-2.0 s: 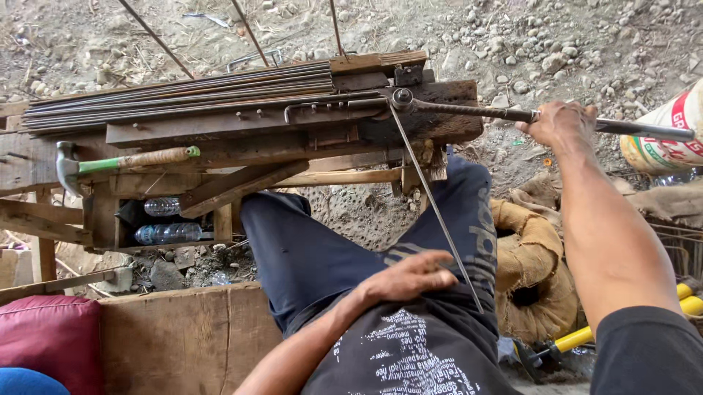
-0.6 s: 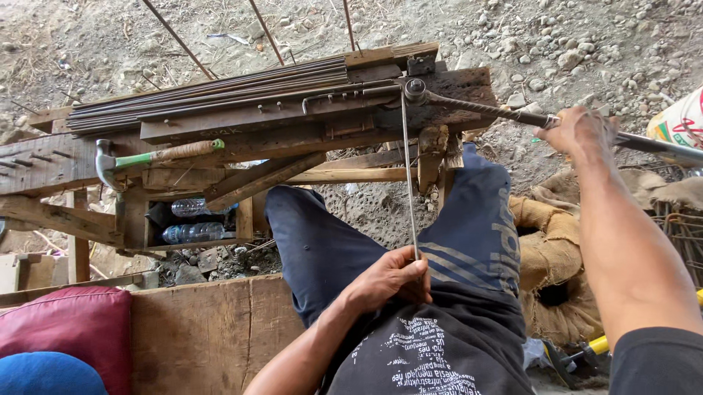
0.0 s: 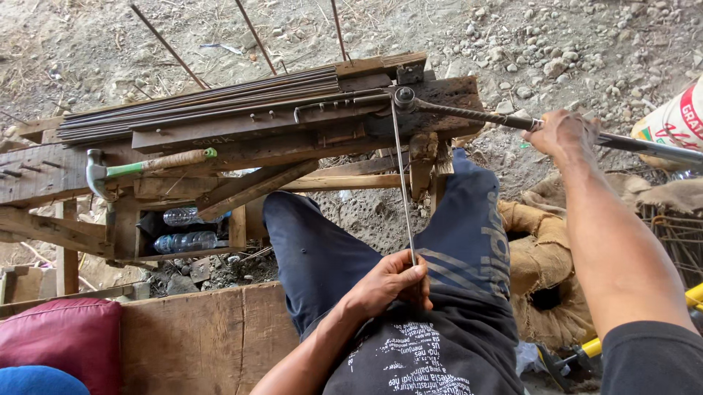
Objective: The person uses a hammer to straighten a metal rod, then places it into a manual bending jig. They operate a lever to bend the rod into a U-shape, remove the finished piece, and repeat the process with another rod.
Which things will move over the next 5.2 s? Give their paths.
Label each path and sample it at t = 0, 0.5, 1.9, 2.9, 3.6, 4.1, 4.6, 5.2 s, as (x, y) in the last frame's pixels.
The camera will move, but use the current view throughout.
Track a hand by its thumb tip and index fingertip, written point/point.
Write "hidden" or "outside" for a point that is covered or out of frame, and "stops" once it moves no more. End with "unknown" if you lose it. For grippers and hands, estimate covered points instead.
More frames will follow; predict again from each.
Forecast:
bent steel rod: (400, 156) (404, 98) (321, 107) (418, 117) (415, 113) (411, 112) (401, 97) (392, 95)
long metal bending lever: (535, 125) (536, 118) outside stops
left hand: (426, 267)/(423, 275) (422, 112)/(428, 129) (428, 257)/(421, 259) (343, 163)/(361, 169) (346, 154)/(361, 160) (346, 156)/(354, 150) (344, 142)/(341, 124) (345, 142)/(342, 117)
right hand: (518, 133)/(546, 135) (519, 129)/(543, 130) (439, 130)/(426, 117) (474, 120)/(465, 121) (459, 112)/(458, 116) (451, 106)/(451, 107) (433, 85)/(437, 93) (414, 72)/(414, 75)

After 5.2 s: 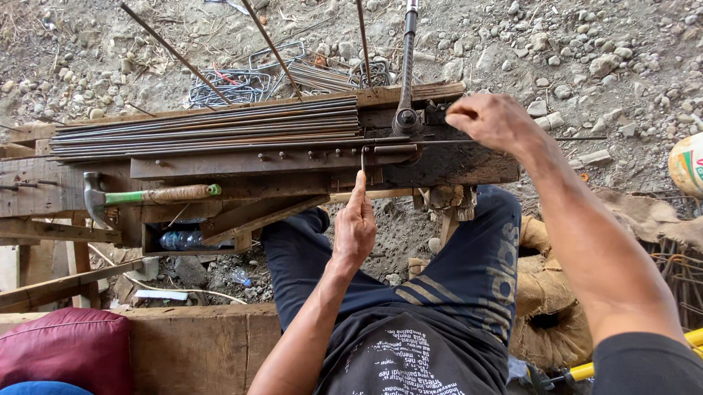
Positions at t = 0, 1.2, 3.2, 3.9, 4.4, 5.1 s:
bent steel rod: (423, 143) (428, 148) (424, 152) (421, 159) stops
long metal bending lever: (412, 13) (534, 59) (587, 144) (581, 205) (574, 225) (577, 214)
left hand: (365, 202)/(364, 171) (368, 205)/(359, 178) (370, 237)/(361, 197) (363, 240)/(367, 210) (366, 238)/(365, 206) (370, 246)/(364, 218)
right hand: (452, 119)/(450, 119) (540, 74)/(538, 71) (610, 115)/(607, 125) (557, 206)/(591, 217) (556, 227)/(582, 234) (559, 221)/(586, 224)

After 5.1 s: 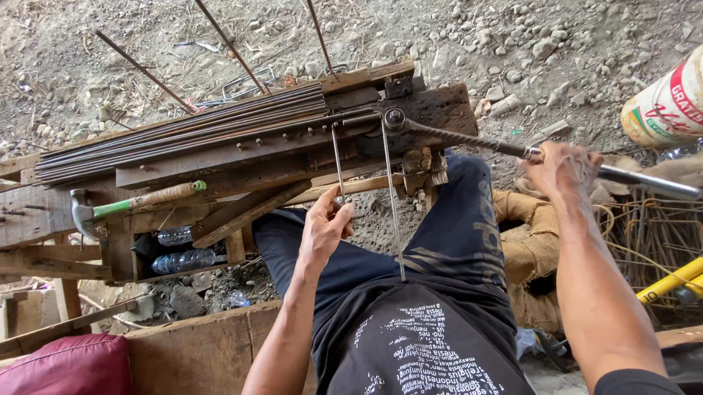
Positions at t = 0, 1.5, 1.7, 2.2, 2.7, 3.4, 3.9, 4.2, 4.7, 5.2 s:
bent steel rod: (381, 118) (361, 111) (360, 104) (356, 103) (353, 104) (355, 101) (343, 42) (336, 56) (296, 95) (293, 117)
long metal bending lever: (529, 154) outside stops
left hand: (350, 207)/(342, 187) (306, 33)/(307, 63) (301, 11)/(299, 44) (302, 6)/(288, 43) (298, 11)/(302, 45) (293, 35)/(300, 39) (354, 71)/(348, 57) (336, 89)/(327, 71) (295, 138)/(307, 122) (295, 142)/(306, 129)
right hand: (518, 167)/(542, 165) outside outside outside outside outside outside outside (487, 40)/(472, 43) (471, 71)/(457, 77)

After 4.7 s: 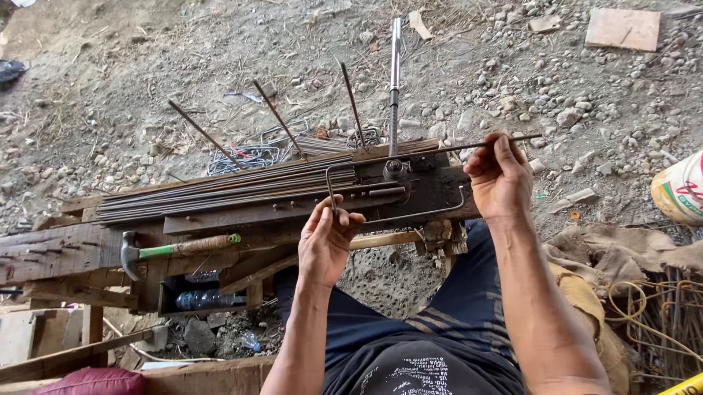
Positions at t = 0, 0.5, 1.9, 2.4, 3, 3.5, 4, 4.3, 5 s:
bent steel rod: (330, 176) (326, 192) (321, 195) (320, 198) (320, 201) (319, 199) (318, 199) (317, 203) (315, 205)
long metal bending lever: (394, 90) (394, 90) (394, 90) (393, 86) (492, 116) (494, 124) (522, 142) (544, 187) (550, 237)
left hand: (325, 211)/(337, 197) (325, 214)/(335, 203) (317, 223)/(314, 204) (315, 226)/(309, 206) (315, 228)/(308, 209) (400, 237)/(387, 220) (409, 232)/(404, 234) (407, 235)/(402, 238) (404, 235)/(404, 235)
right hand: (504, 141)/(490, 142) (489, 164)/(476, 166) (430, 143)/(429, 151) (414, 131)/(382, 126) (493, 122)/(502, 125) (498, 134)/(504, 130) (520, 142)/(527, 150) (538, 197)/(553, 202) (534, 245)/(557, 249)

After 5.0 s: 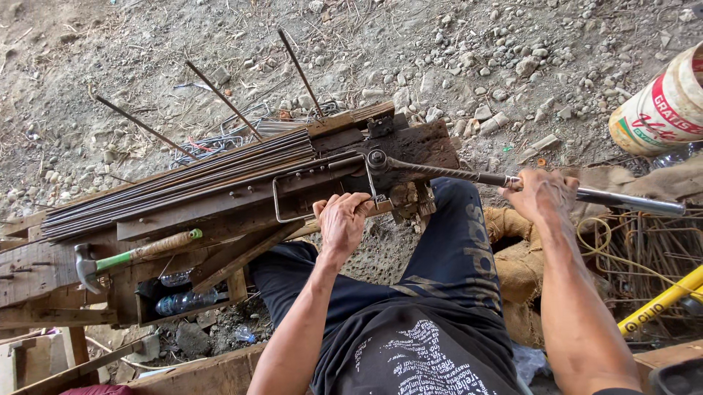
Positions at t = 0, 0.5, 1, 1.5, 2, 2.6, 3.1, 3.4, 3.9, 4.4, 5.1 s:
bent steel rod: (275, 184) (275, 184) (275, 187) (274, 186) (276, 186) (249, 150) (337, 151) (338, 163) (341, 162) (343, 169) (341, 168)
long metal bending lever: (512, 182) (512, 196) (508, 167) (505, 157) (507, 154) (508, 155) (506, 152) (506, 152) (488, 118) (452, 83) (443, 79)
left hand: (370, 202)/(371, 202) (371, 205)/(371, 203) (377, 204)/(374, 201) (377, 206)/(372, 199) (304, 222)/(300, 219) (200, 111)/(217, 120) (375, 240)/(364, 221) (391, 244)/(376, 227) (394, 241)/(375, 211) stops
right hand: (499, 194)/(521, 194) (503, 203)/(518, 205) (505, 175)/(517, 177) (505, 169)/(508, 164) (504, 167)/(514, 161) (507, 169)/(516, 166) (509, 165)/(516, 159) (512, 164)/(515, 158) (487, 118)/(498, 122) (455, 80)/(450, 84) (450, 86)/(447, 83)

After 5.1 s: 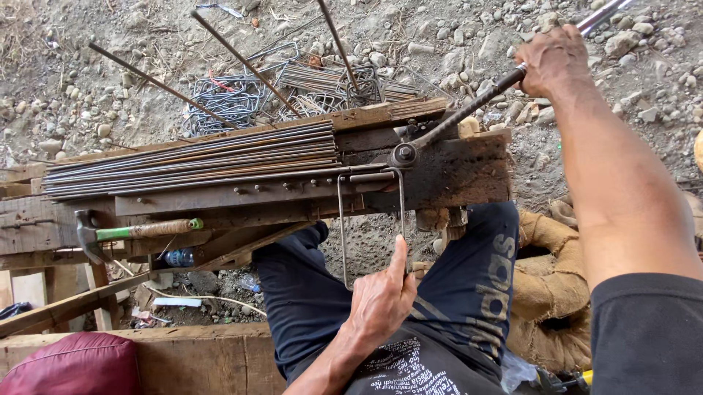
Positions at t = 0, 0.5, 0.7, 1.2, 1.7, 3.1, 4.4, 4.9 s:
bent steel rod: (368, 174) (371, 176) (374, 177) (377, 175) (375, 186) (367, 182) (370, 196) (372, 199)
long metal bending lever: (522, 70) (535, 86) (559, 119) (573, 230) (570, 204) (576, 178) (554, 264) (550, 273)
right hand: (527, 78)/(524, 71) (541, 77)/(550, 83) (542, 113)/(561, 123) (543, 241)/(579, 260) (567, 214)/(581, 218) (576, 190)/(579, 193) (545, 266)/(555, 279) (536, 274)/(548, 293)

